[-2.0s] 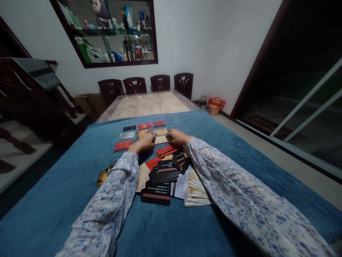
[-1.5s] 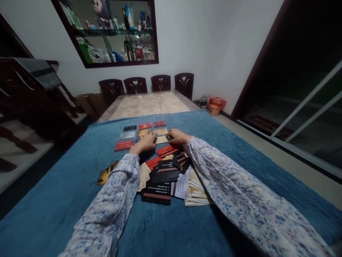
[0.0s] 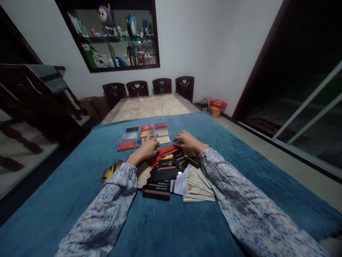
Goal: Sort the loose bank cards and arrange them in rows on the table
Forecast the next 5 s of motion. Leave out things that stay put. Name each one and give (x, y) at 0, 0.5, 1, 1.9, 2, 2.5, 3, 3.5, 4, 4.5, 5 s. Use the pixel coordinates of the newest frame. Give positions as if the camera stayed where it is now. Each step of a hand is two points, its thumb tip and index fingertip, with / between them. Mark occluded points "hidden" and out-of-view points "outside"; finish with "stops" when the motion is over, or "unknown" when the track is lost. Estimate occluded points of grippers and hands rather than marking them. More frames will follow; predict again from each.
red bank card: (166, 149) (167, 150) (167, 150) (166, 147) (166, 147) (165, 145) (165, 144) (164, 143) (165, 143) (164, 143) (160, 144)
left hand: (158, 149)/(159, 149) (163, 157)/(161, 156) (160, 157)/(159, 160) (157, 148)/(160, 151) (156, 148)/(160, 151) (154, 148)/(160, 148) (155, 145)/(159, 143) (155, 145)/(159, 143) (156, 146)/(159, 140) (155, 149)/(159, 139) (153, 151)/(155, 142)
right hand: (175, 146)/(173, 143) (174, 149)/(170, 149) (172, 149)/(171, 149) (174, 145)/(171, 145) (174, 144)/(170, 145) (174, 143)/(168, 140) (172, 146)/(167, 139) (172, 145)/(167, 138) (173, 144)/(167, 138) (171, 147)/(166, 138) (168, 149)/(165, 142)

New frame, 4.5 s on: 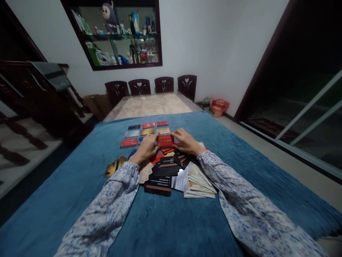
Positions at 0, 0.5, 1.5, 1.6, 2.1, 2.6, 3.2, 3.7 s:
red bank card: (165, 141) (162, 142) (134, 141) (132, 141) (130, 143) stops
left hand: (157, 147)/(160, 137) (154, 149)/(157, 140) (127, 147)/(130, 139) (125, 147)/(128, 139) (123, 149)/(127, 142) (123, 150)/(126, 146) stops
right hand: (173, 145)/(168, 136) (169, 147)/(167, 140) (141, 145)/(142, 138) (139, 145)/(140, 138) (137, 147)/(138, 141) (137, 147)/(139, 142) stops

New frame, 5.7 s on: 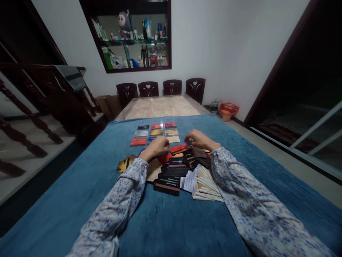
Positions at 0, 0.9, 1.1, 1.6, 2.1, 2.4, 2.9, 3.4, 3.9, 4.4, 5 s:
red bank card: (177, 148) (177, 148) (178, 149) (177, 148) (176, 146) (175, 144) (175, 143) stops
left hand: (167, 148)/(168, 150) (172, 153)/(171, 154) (172, 152)/(172, 154) (171, 147)/(172, 150) (167, 145)/(171, 147) (166, 145)/(172, 142) (166, 145)/(168, 140) (165, 143)/(168, 139) (166, 144)/(168, 139) (166, 147)/(169, 139) (166, 147)/(169, 140)
right hand: (188, 142)/(185, 143) (185, 149)/(182, 149) (183, 148)/(181, 149) (184, 146)/(180, 145) (184, 144)/(179, 142) (184, 143)/(180, 139) (184, 142)/(180, 138) (183, 145)/(179, 136) stops

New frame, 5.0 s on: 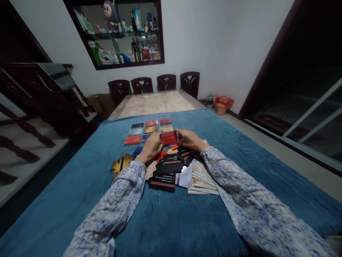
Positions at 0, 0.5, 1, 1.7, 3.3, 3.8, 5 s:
red bank card: (169, 138) (164, 139) (151, 141) (135, 139) (133, 141) (133, 141) hidden
left hand: (161, 145)/(164, 138) (156, 146)/(159, 139) (143, 148)/(147, 141) (127, 146)/(131, 141) (126, 146)/(129, 145) (127, 147)/(129, 144) (141, 136)/(143, 139)
right hand: (178, 142)/(173, 133) (172, 144)/(169, 136) (161, 143)/(158, 139) (143, 142)/(144, 138) (140, 144)/(142, 140) (140, 144)/(142, 139) (158, 131)/(157, 135)

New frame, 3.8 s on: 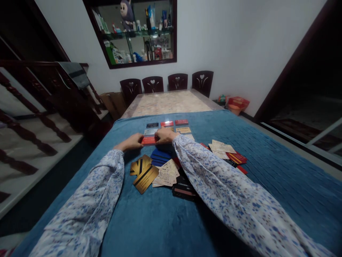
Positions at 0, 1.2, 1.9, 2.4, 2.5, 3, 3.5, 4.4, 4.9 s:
dark red bank card: hidden (196, 147) (196, 147) (196, 147) (196, 147) (195, 148) (194, 147) (190, 143) (189, 142)
left hand: (143, 146)/(145, 144) (160, 136)/(162, 139) (183, 143)/(186, 146) (190, 150)/(191, 151) (191, 151)/(191, 152) (193, 153)/(190, 154) (190, 150)/(189, 154) (179, 143)/(183, 143) (180, 143)/(183, 141)
right hand: (156, 144)/(157, 139) (178, 132)/(177, 136) (202, 139)/(198, 140) (202, 144)/(199, 144) (202, 145)/(199, 145) (202, 146)/(198, 146) (201, 145)/(198, 146) (199, 141)/(193, 137) (199, 142)/(195, 137)

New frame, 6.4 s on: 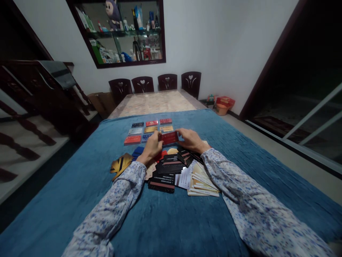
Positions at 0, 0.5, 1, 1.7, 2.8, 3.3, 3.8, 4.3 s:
dark red bank card: (169, 138) (169, 138) (166, 140) (149, 140) (134, 141) stops
left hand: (161, 142)/(162, 137) (161, 146)/(163, 136) (159, 147)/(161, 139) (141, 147)/(144, 140) (126, 145)/(130, 139) stops
right hand: (178, 140)/(174, 132) (178, 142)/(173, 133) (176, 144)/(172, 136) (157, 144)/(157, 139) (139, 144)/(142, 138) stops

